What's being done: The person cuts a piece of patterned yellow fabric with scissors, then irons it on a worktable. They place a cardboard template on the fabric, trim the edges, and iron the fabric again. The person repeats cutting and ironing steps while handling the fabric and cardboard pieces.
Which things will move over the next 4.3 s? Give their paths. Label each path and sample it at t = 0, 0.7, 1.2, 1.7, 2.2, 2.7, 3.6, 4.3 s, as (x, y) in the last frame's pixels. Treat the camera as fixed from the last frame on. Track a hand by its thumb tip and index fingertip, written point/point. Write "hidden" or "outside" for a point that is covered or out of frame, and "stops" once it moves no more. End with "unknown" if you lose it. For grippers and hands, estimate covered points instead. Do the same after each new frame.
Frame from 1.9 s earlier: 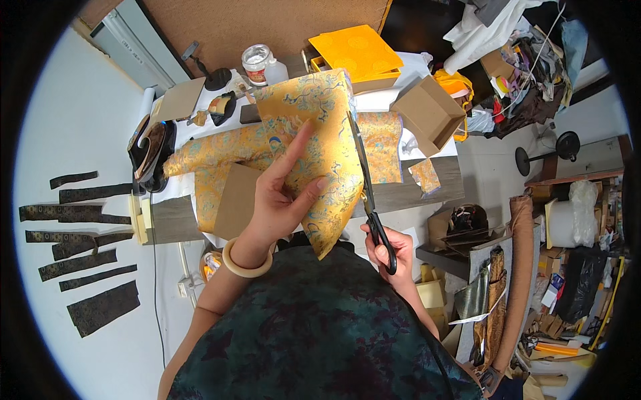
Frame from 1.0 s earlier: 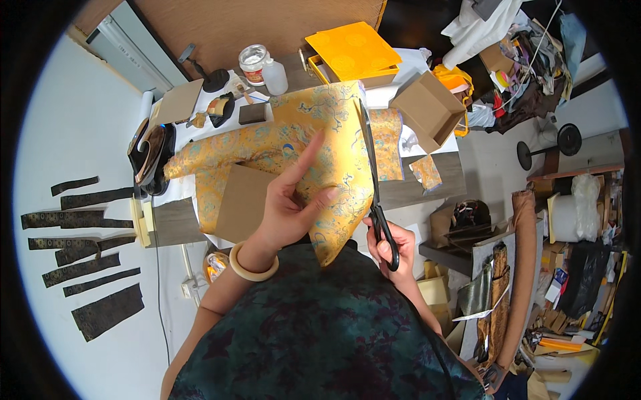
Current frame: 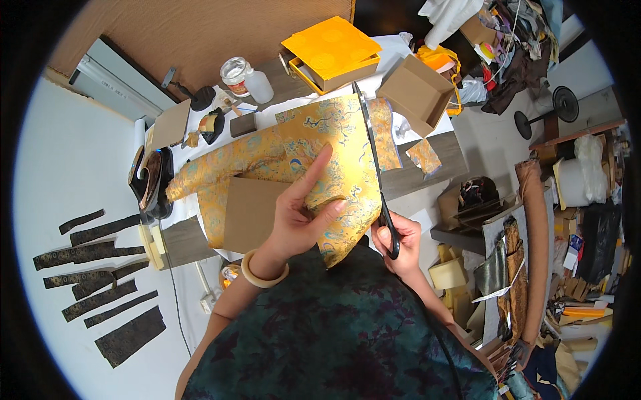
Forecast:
black scissors: (381, 188) (384, 178) (357, 188) (362, 189) (365, 187) (381, 182) (388, 164) (380, 164)
yellow patterned fabric piece with white backing: (339, 170) (305, 168) (309, 160) (312, 160) (318, 161) (341, 169) (260, 170) (329, 203)
left hand: (342, 205)/(327, 149) (298, 181)/(268, 119) (301, 172)/(281, 126) (304, 178)/(286, 130) (308, 178)/(293, 130) (333, 187)/(323, 138) (251, 194)/(227, 170) (301, 205)/(295, 182)
right hand: (377, 231)/(368, 206) (386, 234)/(373, 202) (361, 243)/(350, 207) (362, 243)/(355, 209) (364, 241)/(357, 209) (371, 230)/(371, 201) (412, 176)/(406, 162) (339, 196)/(338, 190)

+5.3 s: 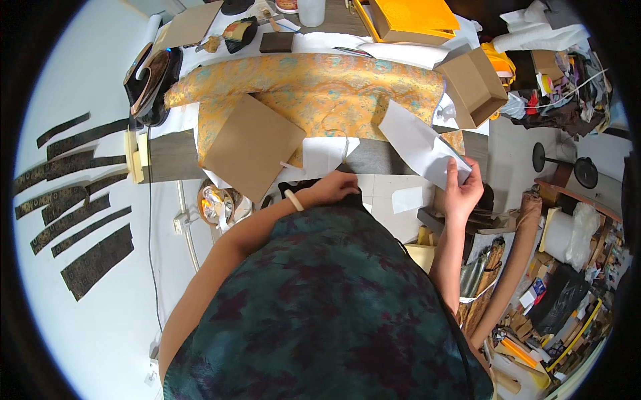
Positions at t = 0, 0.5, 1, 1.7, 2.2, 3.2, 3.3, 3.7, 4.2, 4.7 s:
yellow patterned fabric piece with white backing: (423, 145) (446, 155) (393, 137) (332, 128) (303, 121) stops
cordless clothes iron: (149, 83) (149, 83) (149, 83) (149, 83) (149, 83) (146, 79) (148, 78) (161, 76) (318, 141) (336, 120)
square brown cardboard template: (253, 147) (253, 147) (253, 147) (242, 153) (216, 150) stops
left hand: (355, 195)/(354, 191) (359, 149)/(358, 150) (284, 201)/(291, 193) (222, 195)/(226, 187) (192, 185)/(197, 179) (142, 71)/(129, 70) (140, 72)/(134, 70) (154, 105)/(161, 81) (291, 155)/(289, 132) (295, 167)/(297, 142)
right hand: (453, 158)/(457, 158) (454, 171)/(458, 171) (392, 148)/(395, 143) (371, 136)/(374, 132) (411, 132)/(415, 123) (290, 128)/(287, 115) (284, 128)/(281, 115) (233, 128)/(231, 95) (329, 159)/(341, 141) (338, 129)/(353, 117)

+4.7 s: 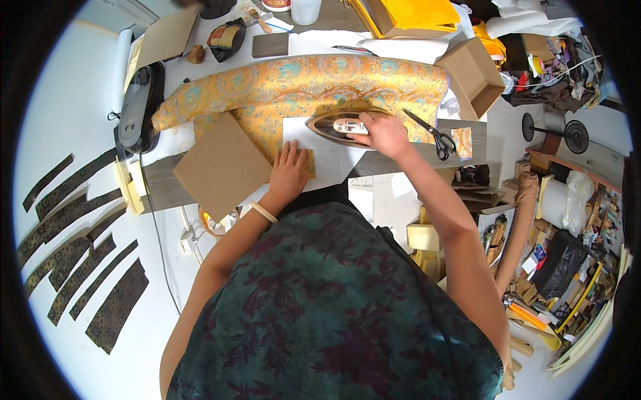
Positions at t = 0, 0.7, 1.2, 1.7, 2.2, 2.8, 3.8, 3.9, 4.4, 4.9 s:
cordless clothes iron: (349, 128) (328, 128) (312, 124) (309, 145) (311, 138) (339, 127) (362, 141) (359, 134) (327, 140) (305, 153)
left hand: (305, 175)/(304, 150) (299, 176)/(296, 151) (284, 171)/(283, 157) (272, 166)/(272, 154) (276, 163)/(276, 153) (299, 173)/(300, 152) (293, 175)/(295, 154) (293, 175)/(296, 155) (294, 169)/(293, 152) (271, 166)/(265, 151)
right hand: (350, 136)/(364, 122) (328, 138)/(343, 123) (310, 133)/(326, 117) (305, 155)/(319, 137) (307, 150)/(320, 130) (339, 136)/(355, 122) (361, 152)/(373, 137) (360, 143)/(374, 130) (328, 146)/(343, 133) (307, 163)/(317, 145)

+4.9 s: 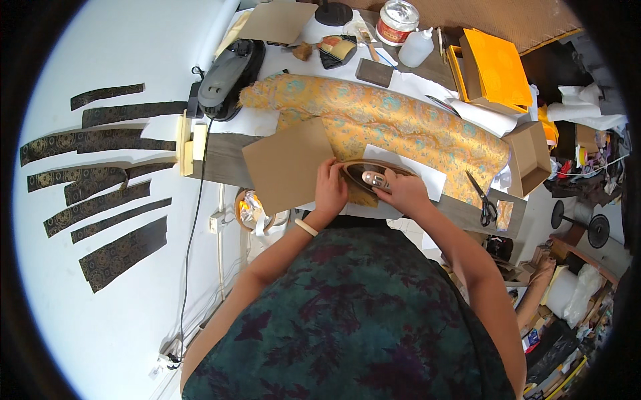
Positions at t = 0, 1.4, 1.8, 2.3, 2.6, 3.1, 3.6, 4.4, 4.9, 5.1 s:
yellow patterned fabric piece with white backing: (406, 168) (406, 168) (406, 168) (406, 168) (406, 168) (406, 168) (406, 168) (378, 166) (318, 156) (303, 155)
cordless clothes iron: (379, 180) (428, 188) (388, 181) (224, 97) (214, 77) (220, 72) (227, 66) stops
left hand: (342, 181)/(342, 166) (362, 197)/(370, 179) (385, 205)/(401, 174) (217, 77)/(209, 70) (215, 49)/(207, 45) (217, 50)/(208, 48) (247, 68)/(240, 55) (313, 164)/(308, 159) (268, 168)/(261, 163) (254, 168)/(250, 166)
right hand: (377, 190)/(390, 177) (431, 198)/(442, 188) (392, 199)/(398, 182) (496, 384)/(517, 356) unknown

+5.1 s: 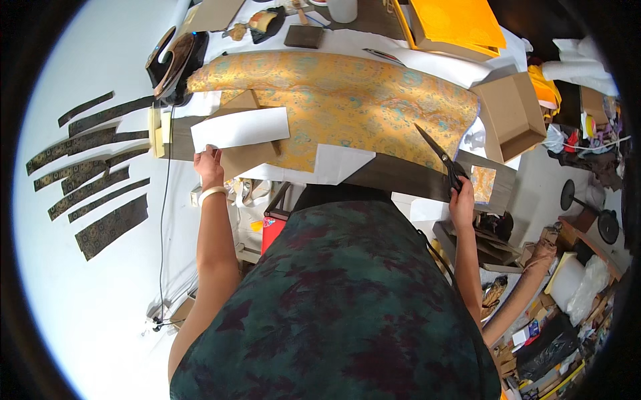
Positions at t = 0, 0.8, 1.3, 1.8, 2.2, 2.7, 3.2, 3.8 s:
black scissors: (446, 160) (415, 146) (418, 143) (406, 155) (334, 187) (321, 185) (314, 171) (313, 170)
yellow patterned fabric piece with white backing: (240, 129) (242, 125) (222, 122) (218, 129) (217, 137) stops
left hand: (208, 146)/(205, 145) (201, 147)/(202, 147) (185, 146)/(183, 149) (207, 147)/(213, 144) (301, 171)/(304, 162) (297, 164)/(298, 159) stops
right hand: (454, 188)/(459, 176) (332, 154)/(333, 147) (434, 169)/(435, 153) (415, 191)/(424, 175) (331, 215)/(334, 210) (317, 206)/(317, 203) (313, 187)/(310, 186) (310, 186)/(308, 186)

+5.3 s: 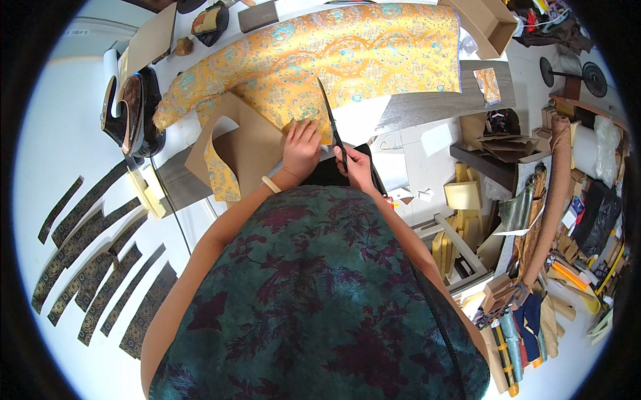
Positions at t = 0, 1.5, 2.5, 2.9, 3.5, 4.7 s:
black scissors: (335, 131) (351, 134) (388, 92) (332, 91) (334, 89) (327, 90)
yellow patterned fabric piece with white backing: (215, 155) (215, 155) (213, 165) (166, 175) (173, 182) (173, 182)
square brown cardboard template: (240, 146) (240, 146) (240, 146) (240, 146) (234, 155) (441, 39)
left hand: (317, 142)/(317, 137) (325, 141)/(320, 135) (251, 163)/(229, 174) (171, 169)/(170, 177) (217, 185)/(209, 193) (313, 98)/(315, 83)
right hand: (335, 150)/(334, 155) (357, 155)/(355, 158) (424, 108)/(414, 86) (364, 104)/(355, 85) (271, 141)/(269, 125) (475, 55)/(477, 38)

